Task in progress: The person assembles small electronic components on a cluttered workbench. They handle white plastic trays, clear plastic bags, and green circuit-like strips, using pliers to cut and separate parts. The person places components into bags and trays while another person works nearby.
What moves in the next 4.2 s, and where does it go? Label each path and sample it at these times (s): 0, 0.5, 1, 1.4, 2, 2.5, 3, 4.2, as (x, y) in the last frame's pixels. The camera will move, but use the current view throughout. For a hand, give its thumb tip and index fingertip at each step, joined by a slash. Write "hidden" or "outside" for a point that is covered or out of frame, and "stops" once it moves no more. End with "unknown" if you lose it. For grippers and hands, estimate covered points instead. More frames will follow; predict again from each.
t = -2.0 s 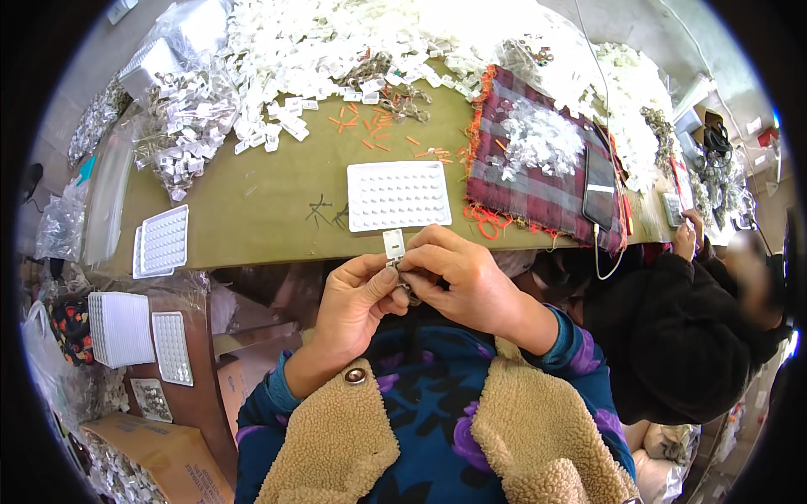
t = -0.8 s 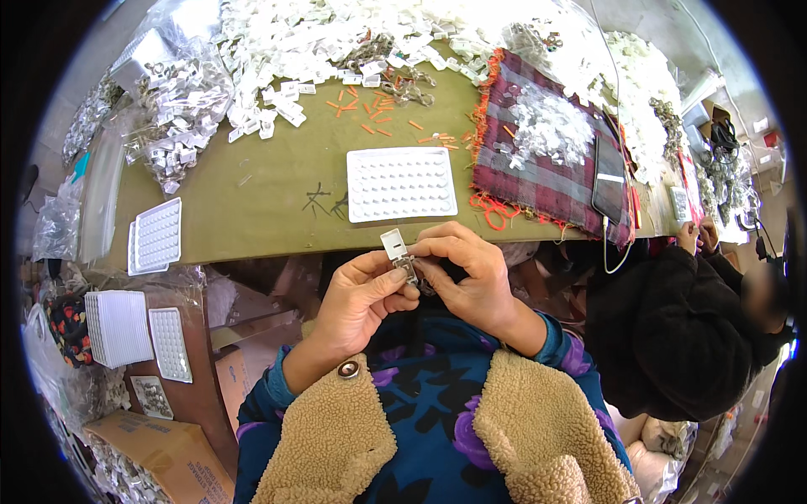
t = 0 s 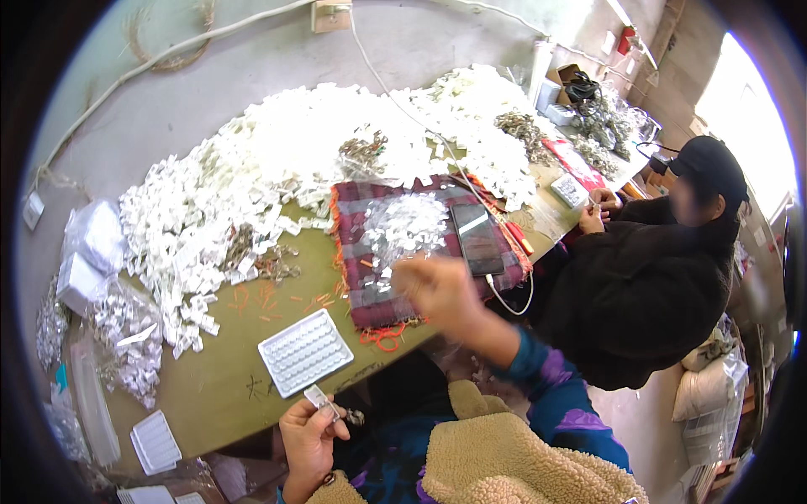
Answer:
small white keychain with metal clasp: (322, 402) (338, 398) (342, 400) (339, 407) (334, 402) (332, 396) (315, 400) (338, 422)
left hand: (326, 409)/(331, 398) (343, 407)/(346, 396) (347, 408)/(351, 398) (345, 417)/(349, 405) (338, 412)/(343, 397) (332, 413)/(338, 400) (316, 414)/(323, 403) (322, 417)/(338, 419)
right hand: (403, 284)/(397, 274) (438, 189)/(440, 190) (443, 190)/(439, 189) (418, 289)/(408, 285) (411, 296)/(410, 293) (344, 406)/(340, 400) (337, 429)/(322, 411) (357, 432)/(348, 419)

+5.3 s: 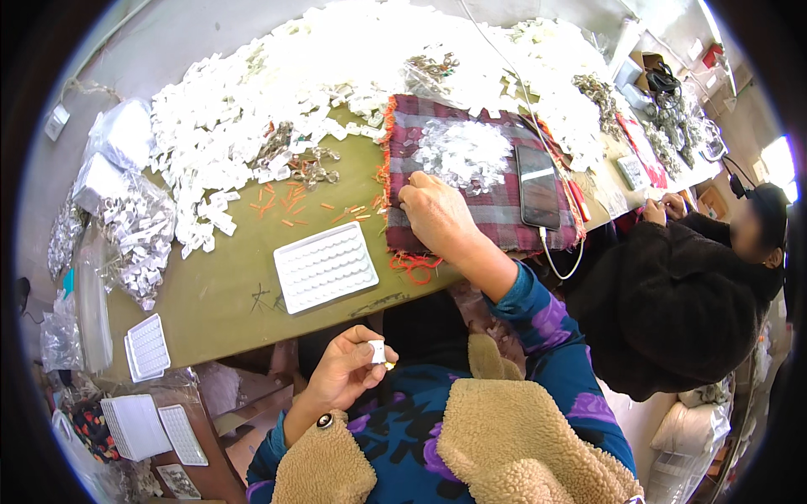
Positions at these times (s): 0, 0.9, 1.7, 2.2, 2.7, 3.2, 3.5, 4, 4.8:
small white keychain with metal clasp: (377, 352) (358, 347) (247, 291) (246, 269) (261, 292) (277, 317) (282, 310) (284, 299) (101, 218)
white dimpled plastic tray: hidden hidden hidden hidden hidden (234, 149) (234, 149) (234, 149) (234, 129)
left hand: (366, 346)/(376, 338) (343, 345)/(360, 328) (254, 293)/(245, 280) (249, 272)/(245, 261) (270, 296)/(265, 283) (289, 330)/(297, 306) (294, 327)/(302, 299) (298, 315)/(303, 297) (109, 220)/(102, 212)
right hand: (412, 205)/(411, 206) (373, 344)/(372, 336) (408, 216)/(413, 214) (405, 218)/(413, 217) (418, 248)/(422, 243) (434, 276)/(429, 264) (427, 275)/(425, 266) (398, 231)/(399, 222) (243, 137)/(230, 128)

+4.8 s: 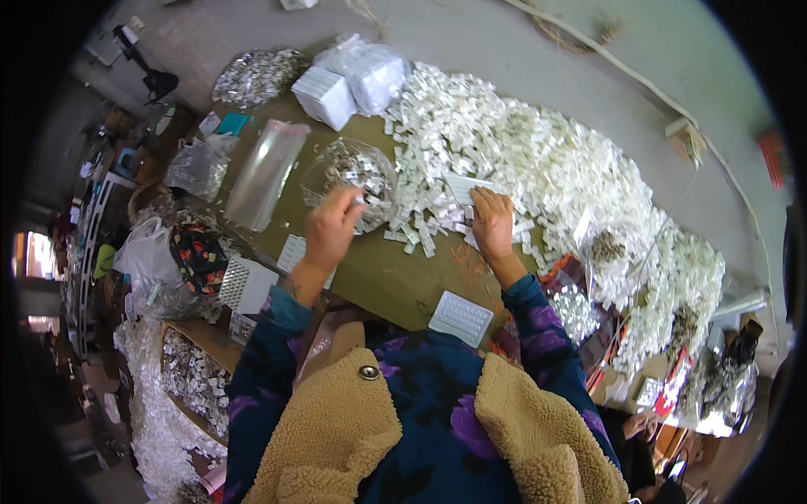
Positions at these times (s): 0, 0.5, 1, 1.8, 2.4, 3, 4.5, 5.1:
white dimpled plastic tray: (475, 193) (464, 317) (466, 321) (309, 257) (295, 310) (298, 307) (303, 313) (285, 311)
white dimpled plastic tray: (300, 257) (300, 257) (300, 257) (293, 279) (289, 294) (296, 291) hidden hidden
left hand: (364, 208)/(359, 195) (441, 309)/(424, 311) (446, 322)/(444, 319) (322, 261)/(316, 267) (298, 307)/(285, 297) (312, 320)/(285, 300) (301, 311)/(285, 302) (302, 311)/(295, 306)
right hand: (477, 206)/(474, 192) (450, 345)/(451, 322) (465, 327)/(477, 301) (324, 261)/(320, 237) (326, 332)/(332, 338) (315, 326)/(314, 324) (317, 325)/(319, 329) (312, 334)/(317, 336)

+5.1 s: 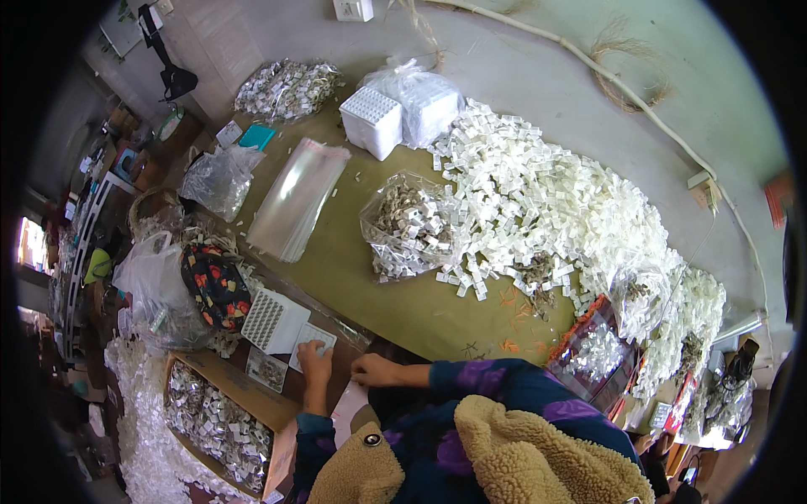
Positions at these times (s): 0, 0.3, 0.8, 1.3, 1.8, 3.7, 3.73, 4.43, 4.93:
clear plastic bag of white keychains: (411, 228) (411, 228) (406, 236) (452, 283) (487, 329) (514, 330) (512, 333) (513, 351) (465, 321)
left hand: (329, 349)/(321, 344) (360, 254)/(367, 260) (379, 236)/(369, 235) (411, 273)/(410, 267) (439, 299)/(439, 293) (523, 390)/(527, 383) (530, 386)/(533, 380) (467, 377)/(480, 350) (379, 295)/(430, 286)
right hand: (348, 376)/(353, 378) (465, 187)/(465, 185) (397, 204)/(416, 209) (494, 269)/(506, 279) (533, 331)/(536, 338) (492, 247)/(485, 241) (483, 252)/(476, 246) (556, 325)/(556, 296) (529, 332)/(527, 321)

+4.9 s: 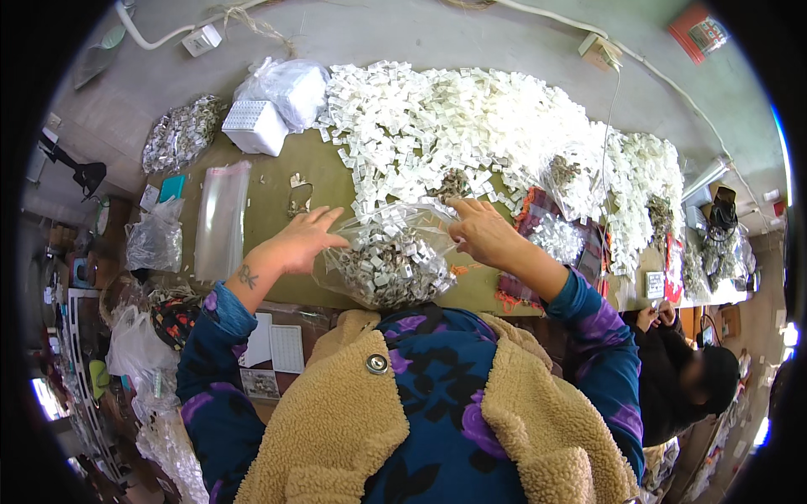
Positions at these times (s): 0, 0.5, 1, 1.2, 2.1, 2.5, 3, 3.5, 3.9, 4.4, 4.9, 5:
clear plastic bag of white keychains: (390, 261) (390, 265) (363, 240) (398, 247) (401, 269) (402, 270) (408, 273) (412, 266) (409, 267) (408, 266) (409, 259) (409, 259)
left hand: (306, 271)/(348, 244) (316, 233)/(312, 229) (380, 159)/(380, 163) (442, 194)/(442, 196) (344, 320)/(336, 297) (330, 312)/(325, 303) (361, 342)/(344, 271) (388, 293)/(377, 250) (366, 268)/(374, 266) (363, 266)/(377, 261) (364, 248)/(372, 258) (362, 249)/(365, 262)
right hand: (460, 248)/(452, 238) (463, 255)/(467, 250) (368, 326)/(369, 318) (339, 317)/(334, 311) (484, 284)/(485, 274) (497, 268)/(498, 265) (490, 268)/(496, 267) (488, 257)/(498, 259) (495, 256)/(506, 238) (455, 281)/(453, 230) (451, 246)/(449, 247) (448, 241)/(453, 253)

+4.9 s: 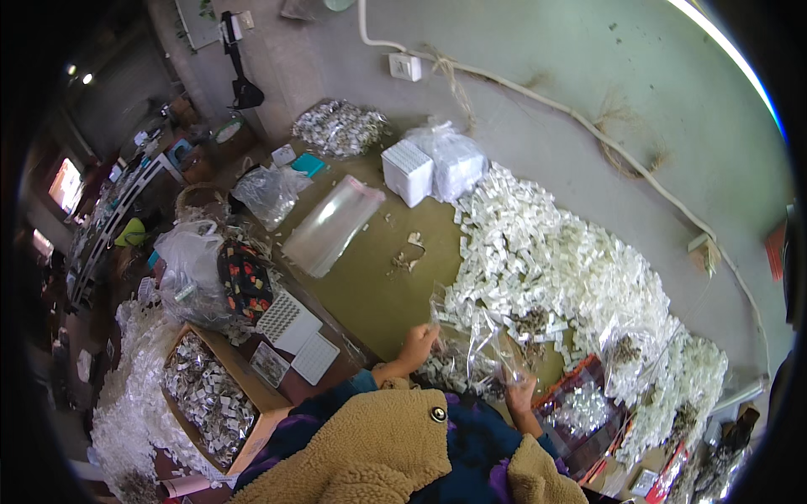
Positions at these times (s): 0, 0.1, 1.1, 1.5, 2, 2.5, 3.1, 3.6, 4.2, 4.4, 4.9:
clear plastic bag of white keychains: (464, 358) (465, 357) (475, 371) (462, 371) (459, 369) (434, 350) (162, 352) (182, 355) (186, 355) (186, 355) hidden
left hand: (436, 327)/(436, 339) (432, 326)/(428, 338) (448, 357)/(475, 354) (432, 363)/(452, 344) (424, 368)/(446, 342) (401, 387)/(396, 363) (144, 372)/(157, 378) (160, 357)/(152, 355) (170, 347)/(162, 342) (192, 292)/(163, 283) (203, 257)/(177, 240)
right hand: (503, 368)/(501, 367) (503, 362)/(500, 374) (510, 369)/(515, 355) (482, 397)/(498, 364) (492, 396)/(500, 362) (490, 347)/(497, 338) (186, 327)/(191, 326) (190, 344)/(203, 335) (332, 354)/(331, 351) (387, 341)/(387, 338) (382, 359)/(380, 349)

